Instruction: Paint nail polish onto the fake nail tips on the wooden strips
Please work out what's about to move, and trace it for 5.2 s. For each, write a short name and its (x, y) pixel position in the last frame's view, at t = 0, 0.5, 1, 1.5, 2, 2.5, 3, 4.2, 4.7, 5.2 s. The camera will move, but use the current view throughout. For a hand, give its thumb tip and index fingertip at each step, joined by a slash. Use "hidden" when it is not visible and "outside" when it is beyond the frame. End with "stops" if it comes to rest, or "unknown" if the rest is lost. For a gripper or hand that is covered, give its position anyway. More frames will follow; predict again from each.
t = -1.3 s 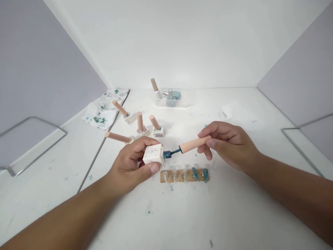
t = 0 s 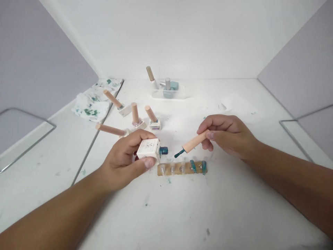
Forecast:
peach nail polish brush cap: (195, 142) (193, 145) (196, 143) (194, 149) (193, 148) (193, 146) (194, 142) (194, 142) (194, 134) (192, 133)
right hand: (204, 134)/(200, 135) (202, 137)/(198, 141) (203, 135)/(199, 138) (202, 138)/(198, 142) (204, 140)/(198, 143) (206, 138)/(199, 141) (206, 136)/(200, 138) (205, 134)/(199, 137) (206, 128)/(202, 129) (203, 127)/(199, 128)

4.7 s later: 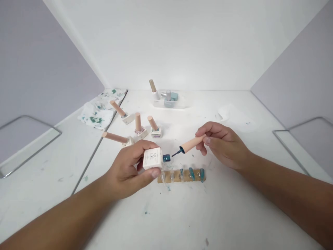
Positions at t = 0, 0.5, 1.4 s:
peach nail polish brush cap: (193, 143) (191, 142) (184, 156)
right hand: (203, 138)/(200, 138) (201, 137)/(197, 138) (196, 159)/(191, 152)

